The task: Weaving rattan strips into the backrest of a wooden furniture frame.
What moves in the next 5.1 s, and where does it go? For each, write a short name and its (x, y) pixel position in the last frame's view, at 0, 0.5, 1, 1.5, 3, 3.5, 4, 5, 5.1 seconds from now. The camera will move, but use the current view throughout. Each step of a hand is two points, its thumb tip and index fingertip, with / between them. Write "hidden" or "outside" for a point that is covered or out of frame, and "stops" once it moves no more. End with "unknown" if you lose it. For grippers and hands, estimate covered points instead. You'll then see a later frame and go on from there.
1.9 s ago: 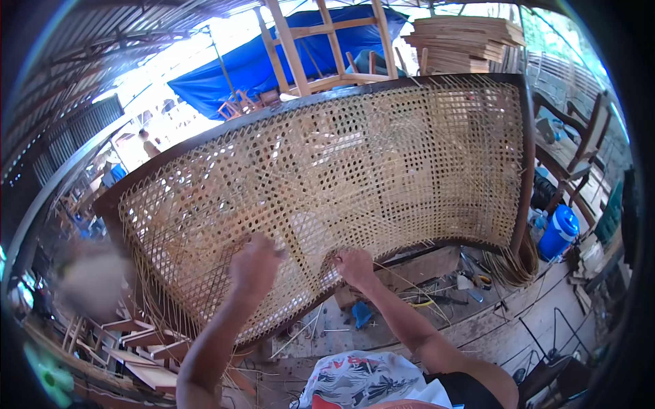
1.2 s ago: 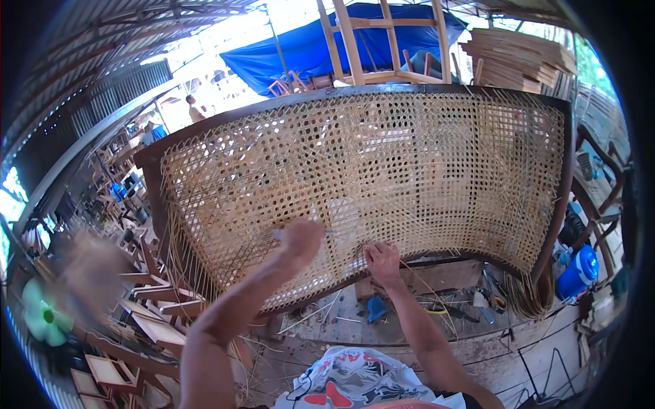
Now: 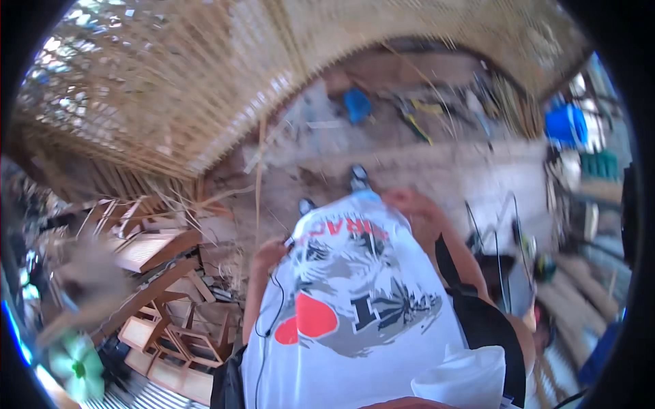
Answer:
black-framed eyeglasses: hidden hidden hidden hidden (400, 232) (393, 254) (398, 264) (394, 253) (399, 253)
left hand: (276, 247)/(268, 245) (312, 163)/(310, 155) (402, 304)/(402, 272) (466, 407)/(466, 396) (359, 256)/(364, 249) (370, 269)/(378, 263) (379, 252)/(386, 248) (377, 251)/(381, 237) (385, 253)/(389, 237)
right hand: (369, 201)/(366, 205) (398, 269)/(399, 263) (567, 342)/(565, 318) (564, 292)/(567, 268) (407, 214)/(407, 210) (372, 256)/(369, 248) (384, 253)/(381, 247) (382, 226)/(379, 225) (381, 224)/(378, 223)

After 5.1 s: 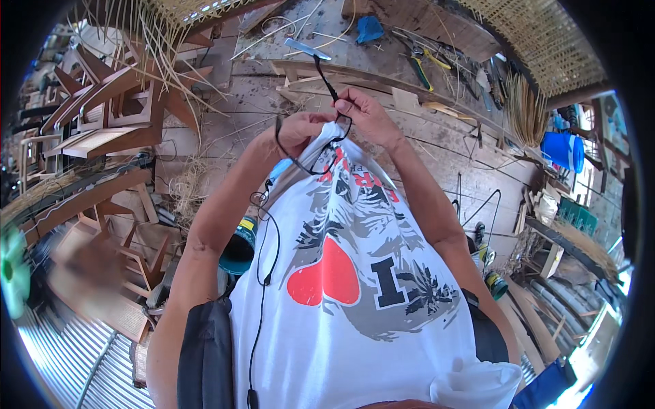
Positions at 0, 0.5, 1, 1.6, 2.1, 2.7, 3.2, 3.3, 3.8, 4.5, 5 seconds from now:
small metal knife: (307, 49) (307, 49) (307, 49) (307, 49) (307, 49) (307, 49) (307, 49) (307, 49) (307, 49) (307, 49) (279, 55)
black-framed eyeglasses: (330, 145) (338, 133) (320, 119) (344, 101) (401, 47) (517, 301) hidden hidden hidden hidden hidden
long thin rattan strip: hidden hidden hidden hidden hidden hidden hidden hidden hidden outside (370, 13)
left hand: (312, 133)/(324, 126) (303, 147)/(318, 133) (290, 131)/(303, 121) (288, 123)/(297, 110) (320, 42)/(323, 24) unknown
right hand: (319, 106)/(317, 107) (333, 95)/(331, 95) (317, 88)/(315, 86) (349, 76)/(346, 75) (440, 50)/(438, 48) unknown

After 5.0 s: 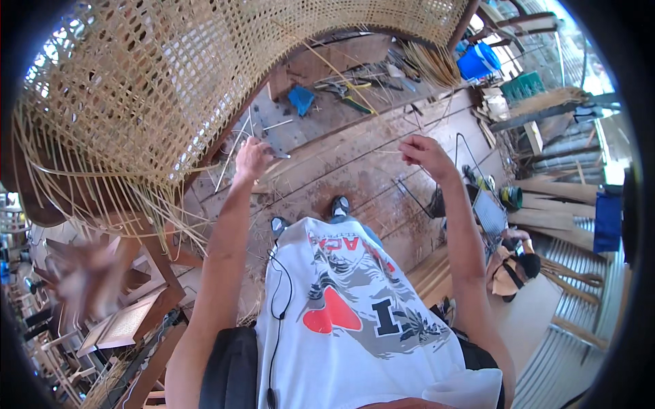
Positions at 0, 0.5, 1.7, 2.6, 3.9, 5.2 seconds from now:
small metal knife: (275, 153) (281, 150) outside hidden (319, 32) hidden
long thin rattan strip: (353, 90) (387, 58) outside hidden (396, 5) (322, 1)
left hand: (253, 158)/(251, 152) (259, 160)/(253, 152) outside unknown
right hand: (384, 151)/(383, 152) (508, 184)/(503, 174) outside outside outside outside

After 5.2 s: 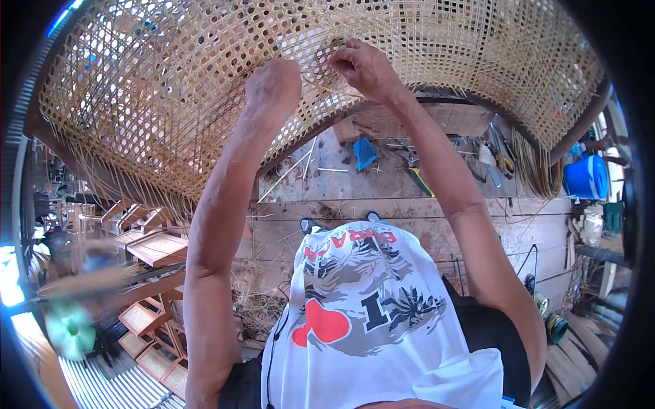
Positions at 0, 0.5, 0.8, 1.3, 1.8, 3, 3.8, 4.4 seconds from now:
small metal knife: hidden hidden (285, 51) (309, 62) hidden (275, 80) hidden hidden
long thin rattan strip: (319, 84) (311, 67) (303, 56) (330, 62) (339, 56) (303, 58) (344, 59) (349, 53)
left hand: (273, 76)/(265, 82) (285, 71)/(270, 79) (258, 58)/(249, 73) (276, 72)/(273, 77) (298, 64)/(294, 69) (251, 87)/(244, 96) (299, 70)/(298, 71) (321, 50)/(304, 59)
right hand: (319, 68)/(315, 65) (304, 74)/(303, 64) (300, 62)/(292, 55) (327, 64)/(328, 60) (332, 59)/(333, 58) (283, 60)/(286, 55) (332, 57)/(335, 53) (335, 55)/(335, 54)

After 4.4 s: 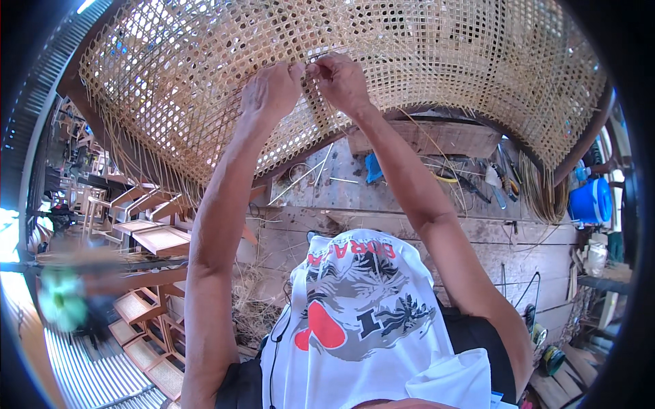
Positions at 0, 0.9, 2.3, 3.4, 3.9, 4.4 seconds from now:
small metal knife: hidden (260, 66) (273, 53) hidden hidden hidden
long thin rattan strip: (307, 70) (350, 90) (319, 71) (429, 121) (425, 93) hidden
small whitish lump: (491, 177) (491, 177) (491, 177) (496, 174) (427, 122) (326, 15)
left hand: (276, 69)/(265, 78) (247, 69)/(231, 67) (252, 59)/(245, 57) (112, 68)/(107, 78) unknown
right hand: (296, 72)/(296, 71) (339, 86)/(342, 98) (308, 73)/(310, 70) (462, 143)/(470, 135) (410, 113)/(410, 107) (285, 21)/(301, 15)

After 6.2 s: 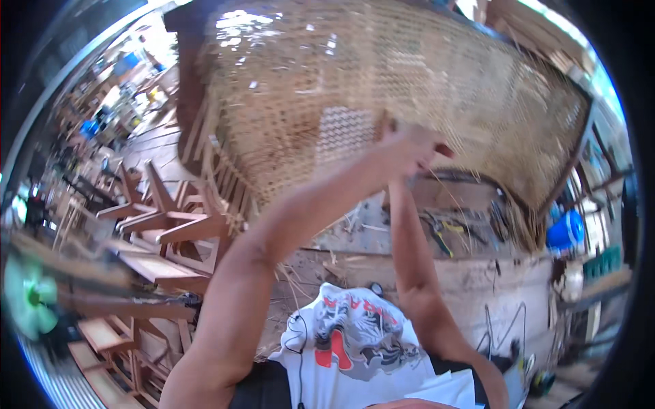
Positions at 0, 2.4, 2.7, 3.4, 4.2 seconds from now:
long thin rattan strip: hidden hidden hidden (461, 194) (372, 138)

